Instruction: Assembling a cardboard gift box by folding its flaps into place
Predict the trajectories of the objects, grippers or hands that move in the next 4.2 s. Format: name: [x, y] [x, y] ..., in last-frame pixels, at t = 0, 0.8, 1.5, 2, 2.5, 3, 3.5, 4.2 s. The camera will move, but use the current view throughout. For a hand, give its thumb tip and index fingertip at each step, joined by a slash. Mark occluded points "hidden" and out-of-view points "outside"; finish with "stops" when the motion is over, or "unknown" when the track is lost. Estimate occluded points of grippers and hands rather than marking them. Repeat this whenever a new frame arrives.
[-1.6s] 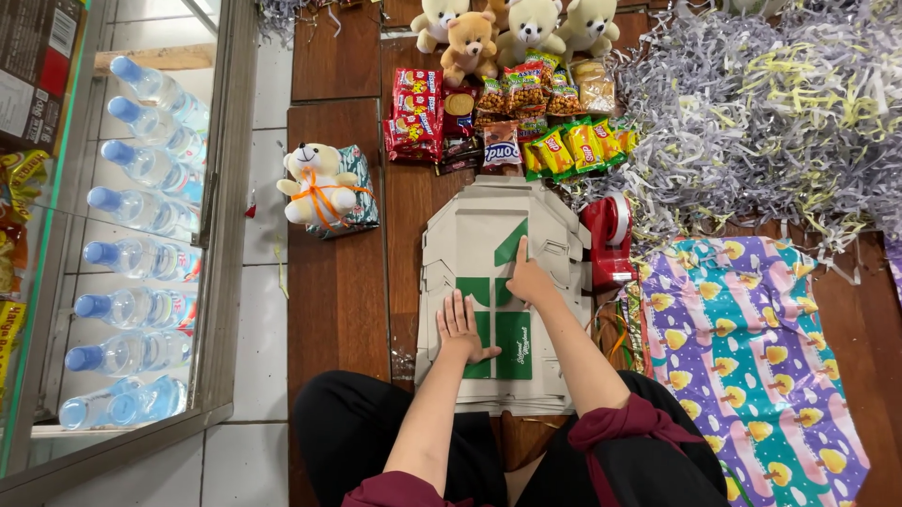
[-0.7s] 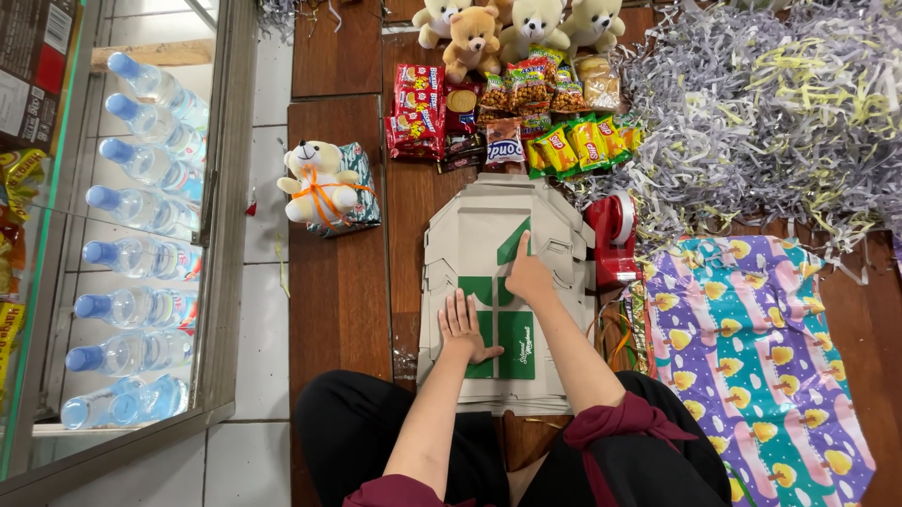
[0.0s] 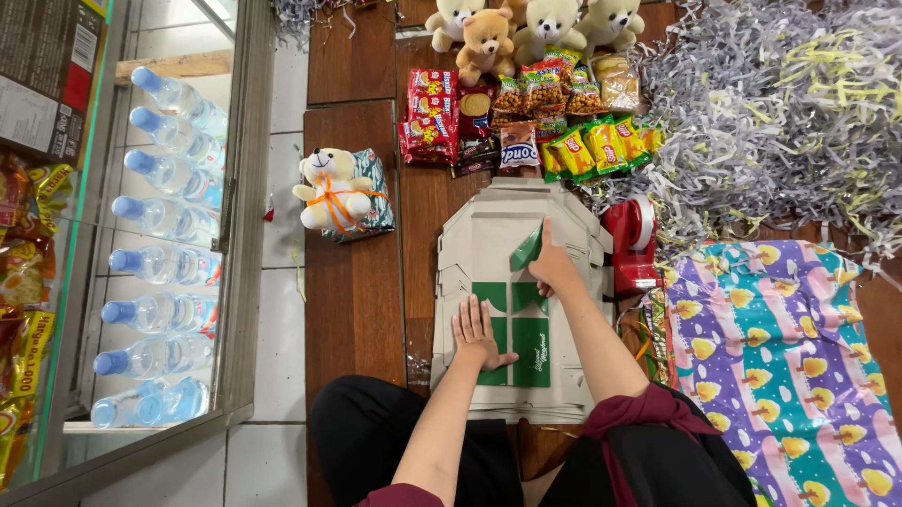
left hand: [521, 358]/[483, 305] [521, 357]/[482, 304] [516, 357]/[483, 303] [509, 386]/[484, 303] [472, 311]/[466, 289] [474, 276]/[465, 254] [520, 286]/[505, 256] [526, 265]/[503, 235]
right hand: [530, 271]/[544, 221] [538, 282]/[545, 255] [523, 314]/[535, 289] [499, 326]/[527, 295] [505, 327]/[529, 297] [511, 326]/[532, 298] [514, 326]/[535, 296] [518, 323]/[538, 296]

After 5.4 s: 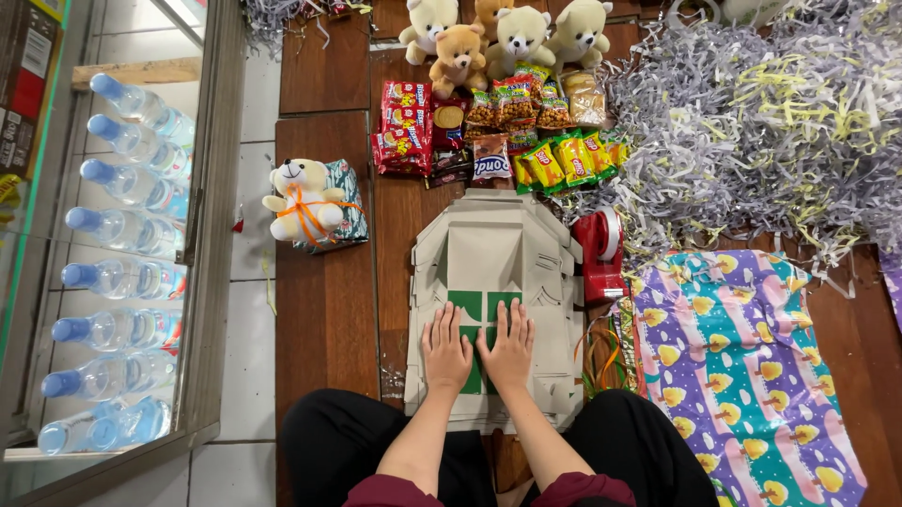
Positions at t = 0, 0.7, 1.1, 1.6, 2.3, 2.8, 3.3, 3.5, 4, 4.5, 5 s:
left hand: [465, 337]/[458, 308] [465, 339]/[459, 310] [464, 337]/[454, 308] [448, 336]/[429, 315] [461, 299]/[425, 295] [484, 312]/[472, 281] [491, 311]/[481, 282] [492, 312]/[482, 282] [492, 315]/[481, 284] [488, 323]/[479, 294] [483, 364]/[469, 331]
right hand: [480, 331]/[501, 304] [520, 300]/[536, 270] [513, 300]/[525, 265] [503, 314]/[506, 299] [530, 279]/[534, 268] [521, 285]/[524, 270] [496, 291]/[515, 266] [496, 304]/[513, 277] [498, 346]/[509, 319] stops

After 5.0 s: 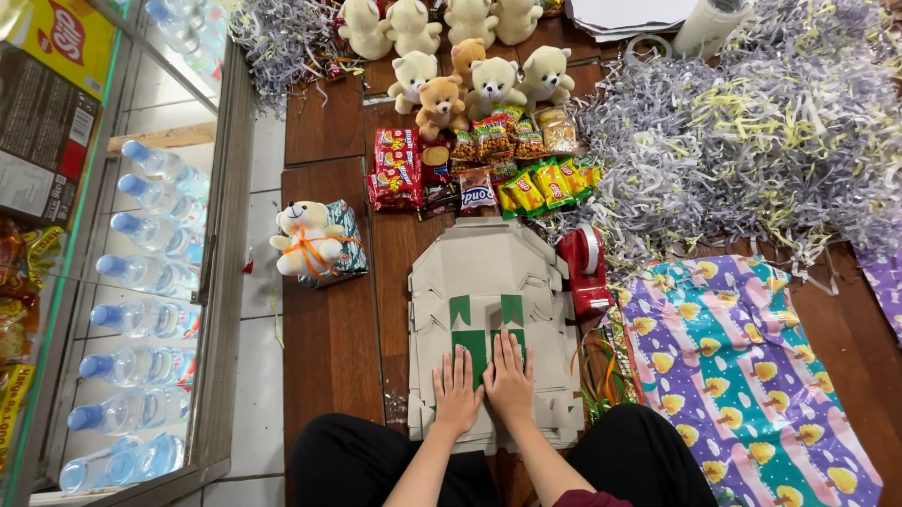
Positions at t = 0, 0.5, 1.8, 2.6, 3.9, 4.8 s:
left hand: [482, 385]/[467, 354] [482, 384]/[465, 353] [483, 382]/[465, 351] [485, 384]/[466, 351] [482, 396]/[471, 353] [460, 385]/[466, 349]
right hand: [492, 364]/[497, 335] [492, 366]/[497, 337] [490, 365]/[496, 337] [506, 420]/[503, 385] [507, 419]/[507, 392] [503, 405]/[502, 386]

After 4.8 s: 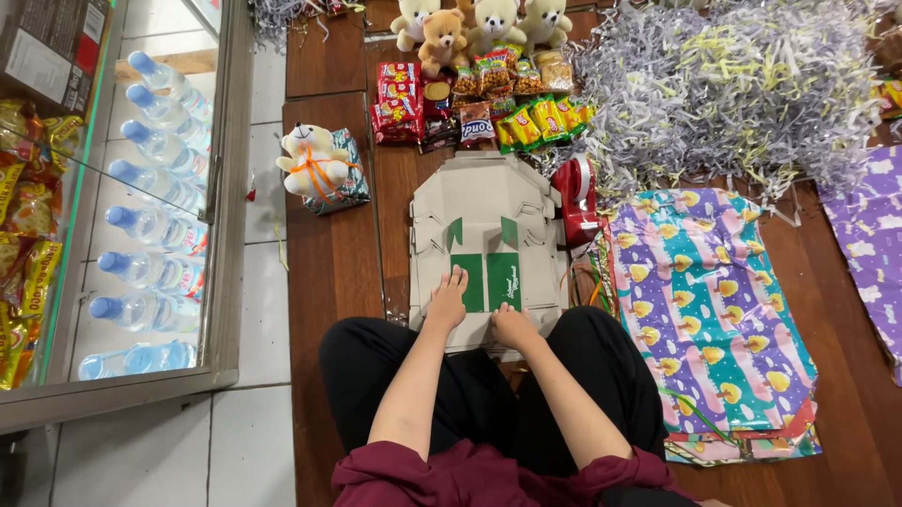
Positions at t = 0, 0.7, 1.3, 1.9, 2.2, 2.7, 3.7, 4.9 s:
left hand: [458, 306]/[464, 274] [457, 306]/[452, 285] [464, 302]/[444, 273] [463, 312]/[461, 292] [463, 299]/[462, 319] [440, 300]/[439, 290] [460, 295]/[457, 292] [466, 301]/[462, 296]
right hand: [497, 327]/[496, 312] [518, 301]/[525, 287] [512, 294]/[518, 274] [485, 313]/[496, 287] [464, 344]/[475, 294] [481, 361]/[477, 300] [474, 318]/[469, 301] [474, 317]/[482, 301]

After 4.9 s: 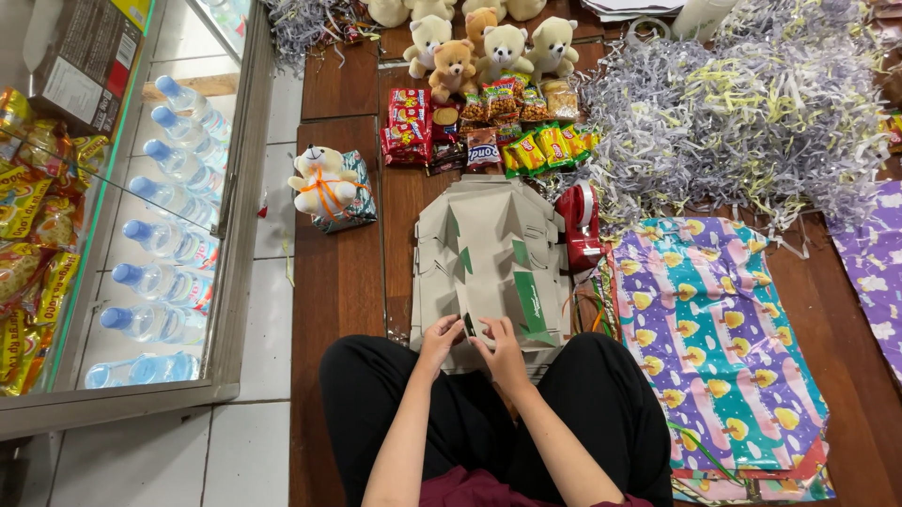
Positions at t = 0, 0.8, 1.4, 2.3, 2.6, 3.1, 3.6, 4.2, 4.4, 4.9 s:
right hand: [471, 338]/[481, 322] [474, 339]/[474, 335] [501, 312]/[522, 295] [508, 327]/[518, 302] [525, 318]/[527, 306] [530, 314]/[531, 310] [530, 315]/[531, 313] [530, 317]/[541, 320] [529, 314]/[538, 322] [516, 307]/[524, 307]

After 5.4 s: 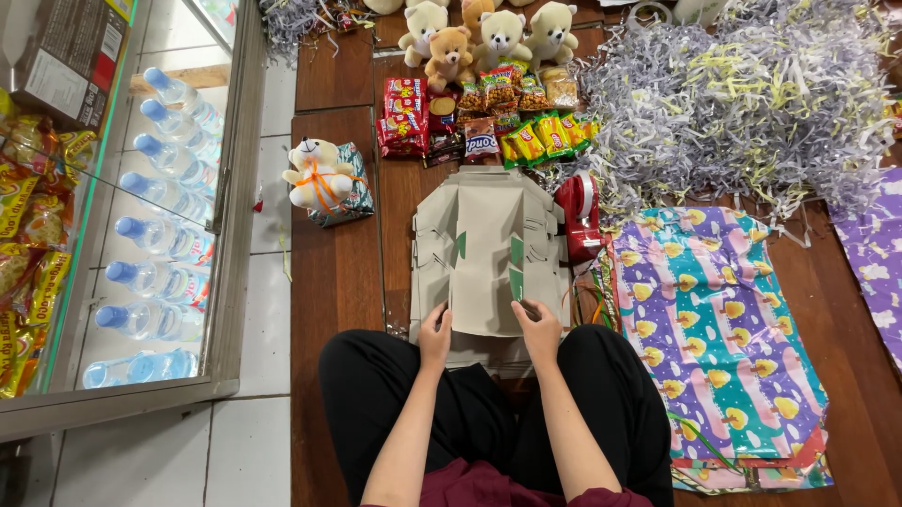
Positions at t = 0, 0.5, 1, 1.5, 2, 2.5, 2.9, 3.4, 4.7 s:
right hand: [511, 303]/[522, 301] [514, 303]/[524, 302] [523, 300]/[529, 296] [524, 296]/[527, 294] [519, 301]/[524, 293] [518, 298]/[522, 294] [521, 302]/[520, 294] [525, 308]/[514, 295] [481, 259]/[471, 253]

